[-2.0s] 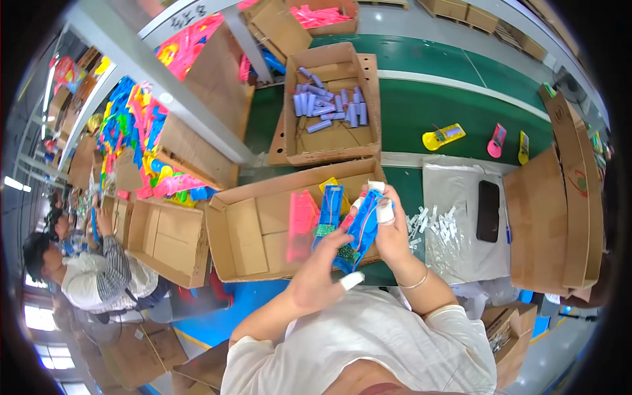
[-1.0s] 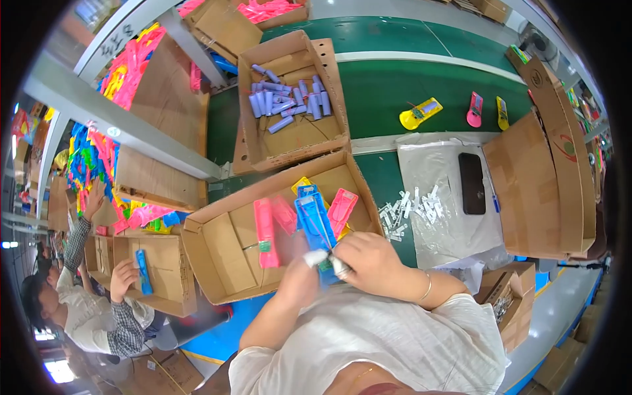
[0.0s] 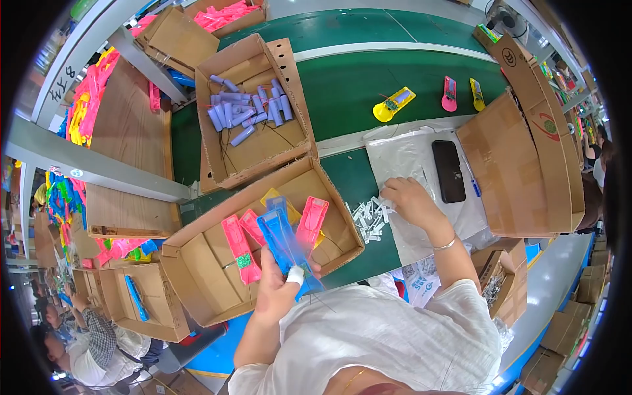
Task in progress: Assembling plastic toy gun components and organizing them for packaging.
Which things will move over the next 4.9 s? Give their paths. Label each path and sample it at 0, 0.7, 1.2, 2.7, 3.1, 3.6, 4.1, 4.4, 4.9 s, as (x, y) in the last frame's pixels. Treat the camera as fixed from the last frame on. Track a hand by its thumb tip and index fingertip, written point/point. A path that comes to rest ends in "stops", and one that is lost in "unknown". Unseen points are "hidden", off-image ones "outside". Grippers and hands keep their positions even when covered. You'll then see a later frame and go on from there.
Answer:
blue plastic toy shell: (285, 247) (304, 245) (313, 246) (264, 225) (262, 234) (265, 230) (315, 165) (362, 104) (354, 96)
pink plastic toy shell: (241, 249) (241, 249) (241, 249) (241, 249) (241, 249) (241, 249) (241, 249) (241, 249) (260, 224)
purple cylindrical battery: hidden hidden hidden (242, 198) (242, 227) (256, 219) (317, 153) (365, 98) (353, 88)
small white plastic strip: (381, 201) (329, 224) (321, 221) (259, 190) (260, 197) (267, 197) (329, 121) hidden hidden
left hand: (299, 269)/(287, 237) (322, 274)/(302, 234) (327, 276)/(311, 242) (293, 241)/(272, 211) (292, 251)/(270, 219) (286, 237)/(279, 219) (285, 246)/(267, 217) (251, 261)/(226, 244) (274, 242)/(256, 216)
right hand: (397, 204)/(387, 196) (343, 227)/(345, 217) (329, 224)/(332, 220) (281, 211)/(275, 197) (297, 247)/(275, 235) (303, 242)/(300, 233) (322, 150)/(325, 121) (362, 81)/(371, 78) (293, 190)/(292, 180)

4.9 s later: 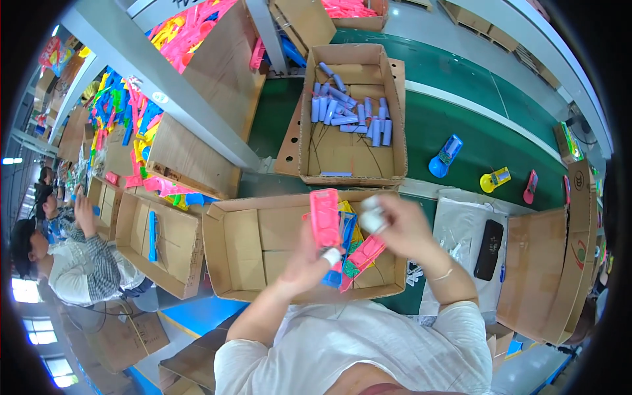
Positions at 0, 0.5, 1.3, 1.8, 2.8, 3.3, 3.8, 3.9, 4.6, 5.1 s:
pink plastic toy shell: (327, 229) (324, 235) (326, 241) (346, 243) (354, 254) (364, 252) (363, 256) (359, 257) (357, 258) (364, 259)
purple cylindrical battery: hidden hidden (374, 128) (348, 226) (355, 247) (366, 246) (365, 248) (363, 248) (361, 247) (368, 249)
small white plastic strip: hidden hidden hidden hidden (431, 231) (374, 233) (368, 230) (366, 230) (368, 223) (374, 225)
left hand: (333, 251)/(325, 219) (328, 238)/(323, 213) (332, 254)/(323, 218) (353, 259)/(342, 220) (353, 263)/(355, 238) (363, 265)/(362, 239) (363, 267)/(362, 241) (362, 267)/(362, 243) (361, 264)/(363, 241) (366, 265)/(369, 246)
right hand: (374, 214)/(375, 204) (336, 258)/(337, 248) (375, 127)/(376, 104) (361, 257)/(362, 244) (429, 234)/(435, 231) (384, 235)/(385, 233) (379, 228)/(383, 226) (379, 228)/(385, 226) (375, 250)/(380, 236) (387, 230)/(388, 215)

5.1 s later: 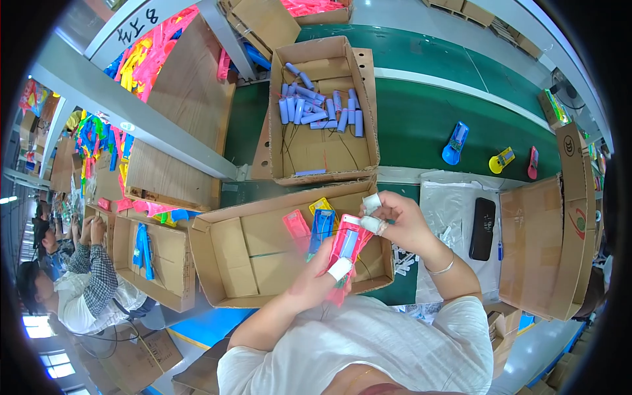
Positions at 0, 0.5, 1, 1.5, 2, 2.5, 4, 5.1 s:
pink plastic toy shell: (346, 256) (345, 254) (353, 257) (334, 234) (330, 231) (357, 247) (441, 146) (441, 146)
blue plastic toy shell: (321, 233) (321, 233) (321, 233) (321, 233) (321, 233) (321, 233) (318, 250) (287, 237)
purple cylindrical battery: (349, 245) (346, 239) (358, 248) (329, 221) (327, 221) (357, 234) (445, 138) (445, 138)
small white plastic strip: (352, 219) (351, 213) (361, 221) (320, 192) (318, 195) (357, 210) (448, 126) (448, 126)
left hand: (349, 262)/(351, 242) (345, 259)/(349, 237) (354, 265)/(354, 238) (330, 232)/(331, 216) (329, 238)/(326, 215) (359, 254)/(359, 236) (327, 266)/(318, 224) (295, 245)/(277, 217)
right hand: (366, 223)/(365, 208) (364, 244)/(364, 227) (373, 224)/(370, 209) (357, 238)/(366, 226) (341, 263)/(355, 258) (361, 231)/(367, 193) (333, 250)/(333, 235) (324, 119)/(320, 108)

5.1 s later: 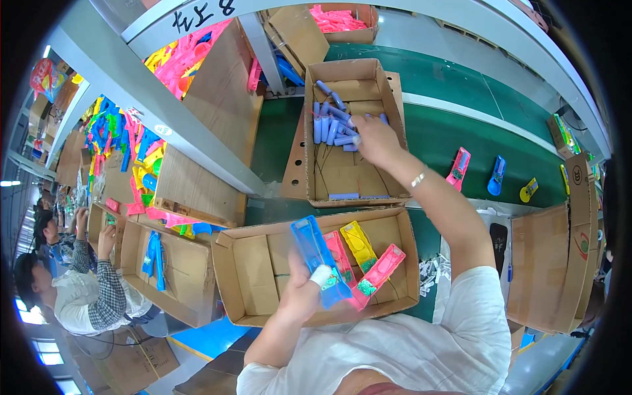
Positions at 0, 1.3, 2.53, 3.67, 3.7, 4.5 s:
blue plastic toy shell: (320, 260) (349, 276) (373, 285) (371, 279) (372, 279) (439, 166)
purple cylindrical battery: hidden (353, 267) (380, 285) (376, 279) (376, 279) (445, 159)
small white plastic strip: hidden hidden (391, 266) (383, 260) (383, 260) (455, 147)
left hand: (326, 267)/(306, 238) (346, 281)/(331, 250) (373, 300)/(369, 264) (369, 294)/(360, 260) (369, 294)/(360, 259) (337, 275)/(324, 254)
right hand: (353, 143)/(351, 132) (365, 294)/(367, 285) (387, 267)/(390, 257) (385, 264)/(388, 258) (385, 264)/(388, 257) (459, 146)/(460, 141)

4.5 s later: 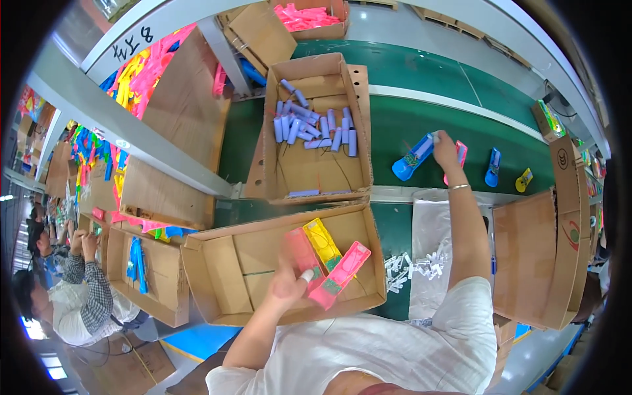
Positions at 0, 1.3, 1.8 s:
left hand: (308, 272)/(294, 250) (307, 272)/(297, 235) (304, 255)/(295, 233)
right hand: (435, 136)/(436, 131) (313, 258)/(311, 256) (313, 255)/(314, 246)

